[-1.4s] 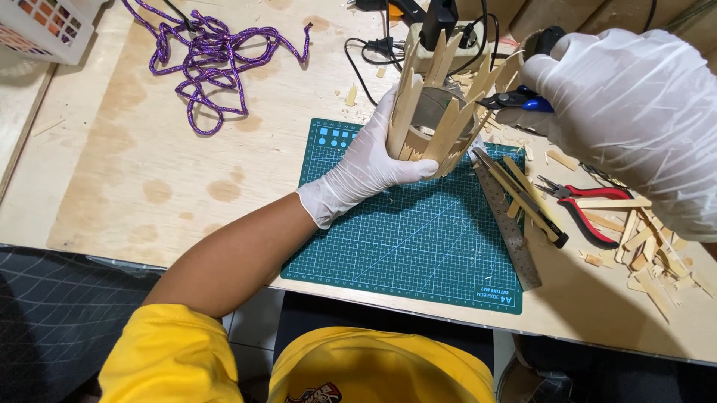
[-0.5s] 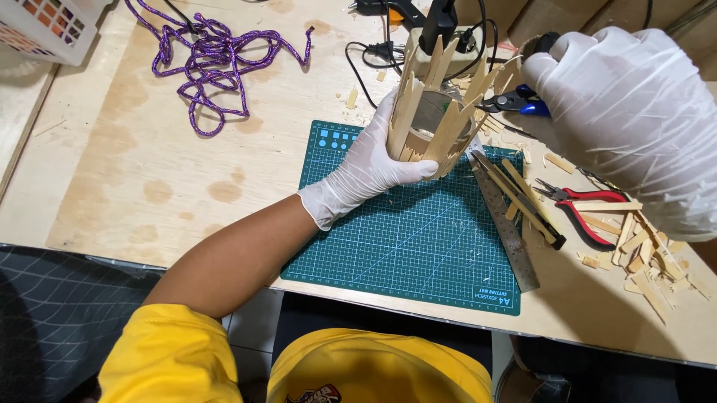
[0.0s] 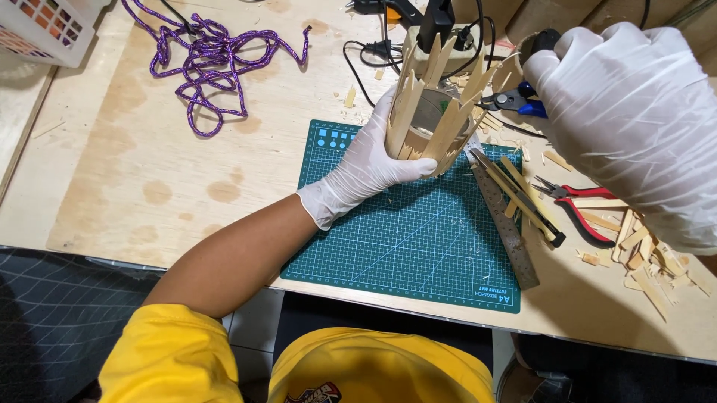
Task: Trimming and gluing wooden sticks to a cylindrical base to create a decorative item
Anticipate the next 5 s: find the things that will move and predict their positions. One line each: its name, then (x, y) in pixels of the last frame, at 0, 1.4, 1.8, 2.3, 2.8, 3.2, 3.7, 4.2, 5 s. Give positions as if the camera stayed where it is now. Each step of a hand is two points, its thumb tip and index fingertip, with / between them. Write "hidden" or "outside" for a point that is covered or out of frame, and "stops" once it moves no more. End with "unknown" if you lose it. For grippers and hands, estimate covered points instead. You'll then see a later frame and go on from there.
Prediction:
cardboard cylinder with wooden sticks: (432, 115) (432, 119) (433, 119) (428, 111) (402, 79) (393, 65) (424, 88) (416, 90) (407, 95)
blue-handled cutters: (516, 102) (516, 106) (512, 106) (543, 78) (482, 164) (474, 161) (491, 143) (478, 153) (444, 183)
left hand: (436, 164)/(411, 81) (437, 166)/(416, 82) (438, 166)/(414, 84) (436, 153)/(413, 80) (423, 122)/(362, 44) (403, 105)/(335, 34) (403, 103)/(396, 53) (419, 120)/(407, 75) (419, 127)/(388, 66)
right hand: (570, 78)/(565, 68) (522, 107)/(536, 76) (484, 122)/(551, 84) (534, 92)/(531, 57) (465, 160)/(459, 145) (451, 186)/(448, 147) (471, 151)/(465, 127) (455, 160)/(447, 128) (438, 184)/(443, 181)

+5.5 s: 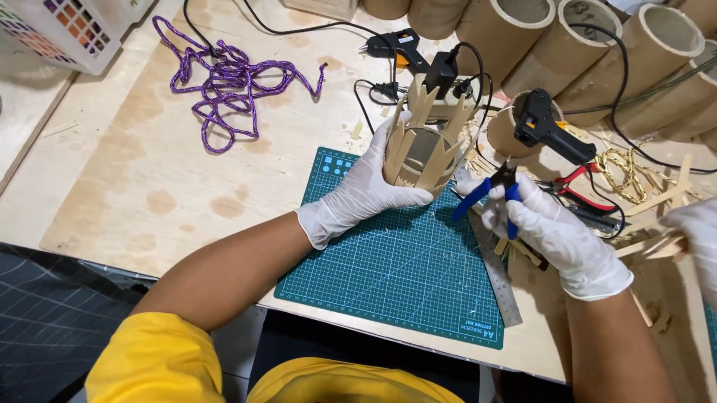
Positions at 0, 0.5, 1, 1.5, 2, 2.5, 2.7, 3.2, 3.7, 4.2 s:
blue-handled cutters: (499, 189) (500, 201) (506, 199) (502, 199) (503, 198) (493, 182) (488, 171) (483, 143) (509, 143) (506, 148)
left hand: (431, 196)/(409, 112) (436, 208)/(413, 117) (436, 207)/(411, 118) (436, 210)/(414, 120) (438, 209)/(415, 121) (434, 205)/(406, 117) (433, 196)/(399, 110) (427, 187)/(389, 104) (431, 190)/(396, 106) (433, 198)/(402, 112)
right hand: (509, 206)/(487, 200) (502, 222)/(492, 191) (502, 230)/(520, 165) (494, 223)/(507, 170) (498, 217)/(510, 171) (501, 198)/(498, 153) (491, 179)/(500, 151) (522, 140)/(528, 146) (497, 162)/(527, 119) (497, 170)/(526, 120)

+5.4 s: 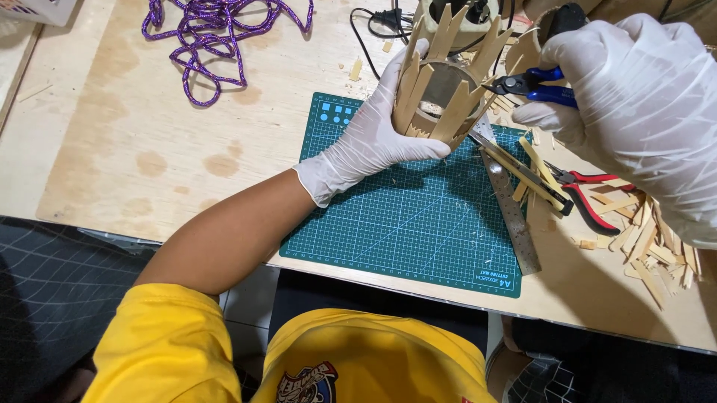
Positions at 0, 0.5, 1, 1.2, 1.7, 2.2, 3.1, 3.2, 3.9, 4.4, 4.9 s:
cardboard cylinder with wooden sticks: (443, 94) (444, 96) (438, 85) (436, 85) (433, 82) (441, 82) (442, 66) (446, 81) (444, 92) (427, 67) (431, 71)
blue-handled cutters: (531, 85) (532, 89) (520, 73) (520, 70) (514, 60) (571, 85) (514, 134) (517, 136) (511, 159) (523, 168) (477, 198)
left hand: (449, 147)/(421, 41) (450, 151)/(425, 42) (450, 142)/(413, 39) (448, 141)/(412, 40) (448, 136)/(413, 37) (449, 134)/(425, 42) (426, 103)/(426, 50) (447, 136)/(424, 57) (451, 146)/(436, 42) (446, 122)/(392, 19) (451, 130)/(398, 24)
right hand: (518, 115)/(553, 48) (516, 124)/(562, 54) (510, 86)/(556, 52) (516, 82)/(574, 55) (502, 67)/(541, 30) (558, 70)/(558, 71) (490, 147)/(497, 136) (496, 149)/(503, 134) (489, 163)/(515, 162) (531, 182)/(489, 174) (465, 210)/(471, 190)

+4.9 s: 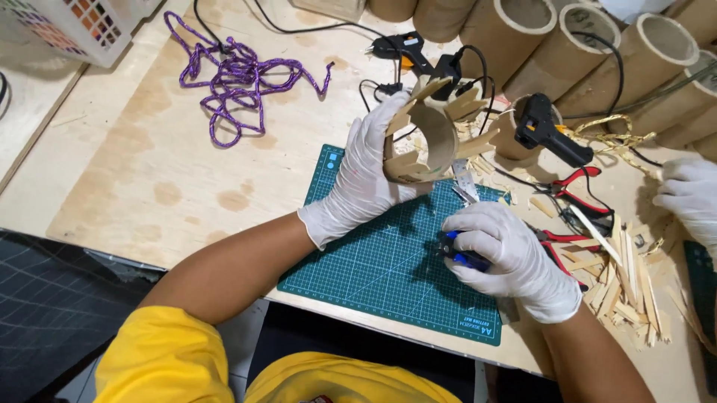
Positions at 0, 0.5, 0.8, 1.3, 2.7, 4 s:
cardboard cylinder with wooden sticks: (425, 140) (454, 203) (461, 218) stops
blue-handled cutters: (460, 250) (593, 200) (567, 199) (558, 195) (561, 193) (554, 199)
left hand: (440, 188)/(400, 102) (443, 247)/(455, 155) (446, 258)/(464, 174) stops
right hand: (450, 260)/(455, 242) (586, 230)/(603, 185) (546, 208)/(573, 190) (542, 206)/(564, 190) (542, 209)/(572, 190) (542, 206)/(567, 181)

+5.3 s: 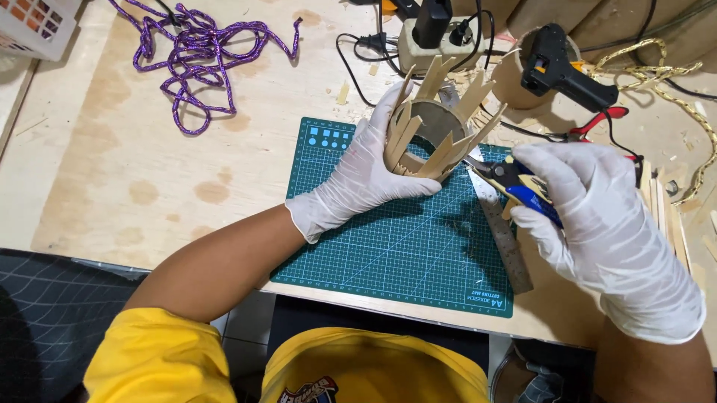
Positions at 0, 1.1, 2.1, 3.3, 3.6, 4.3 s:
cardboard cylinder with wooden sticks: (431, 134) (426, 132) (424, 125) (406, 108) stops
blue-handled cutters: (519, 182) (504, 151) (498, 139) (476, 105) (476, 106) (478, 112)
left hand: (440, 187)/(404, 81) (441, 186)/(406, 82) (441, 186)/(397, 77) (428, 156)/(374, 59) (429, 157)/(376, 60) (431, 164)/(385, 54)
right hand: (519, 211)/(522, 145) (507, 186)/(521, 119) (510, 164)/(515, 109) (481, 127)/(510, 88) (485, 128)/(503, 81) (480, 130)/(508, 102)

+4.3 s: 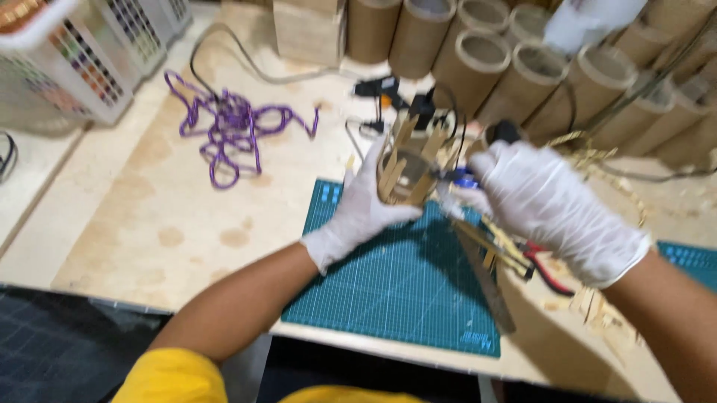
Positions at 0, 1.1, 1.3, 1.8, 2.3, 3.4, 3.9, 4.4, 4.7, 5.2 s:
cardboard cylinder with wooden sticks: (408, 171) (381, 146) (378, 141) (383, 133) (439, 101) (440, 69) (444, 81) (427, 79) (413, 75) (408, 65)
blue-handled cutters: (460, 178) (429, 148) (427, 144) (456, 149) (518, 144) (547, 136) (527, 148) (517, 133) (496, 133) (477, 125)
left hand: (426, 216)/(390, 134) (400, 182)/(351, 117) (396, 178)/(344, 114) (397, 176)/(350, 86) (431, 162)/(417, 22) (437, 140)/outside (438, 147)/outside (421, 148)/outside (405, 135)/outside (395, 127)/outside
right hand: (463, 191)/(482, 172) (446, 159)/(450, 142) (438, 151)/(444, 136) (444, 169)/(451, 123) (497, 169)/(523, 104) (534, 184)/(550, 101) (513, 195)/(536, 114) (520, 176)/(528, 103) (493, 164)/(499, 125) (460, 147)/(474, 122)

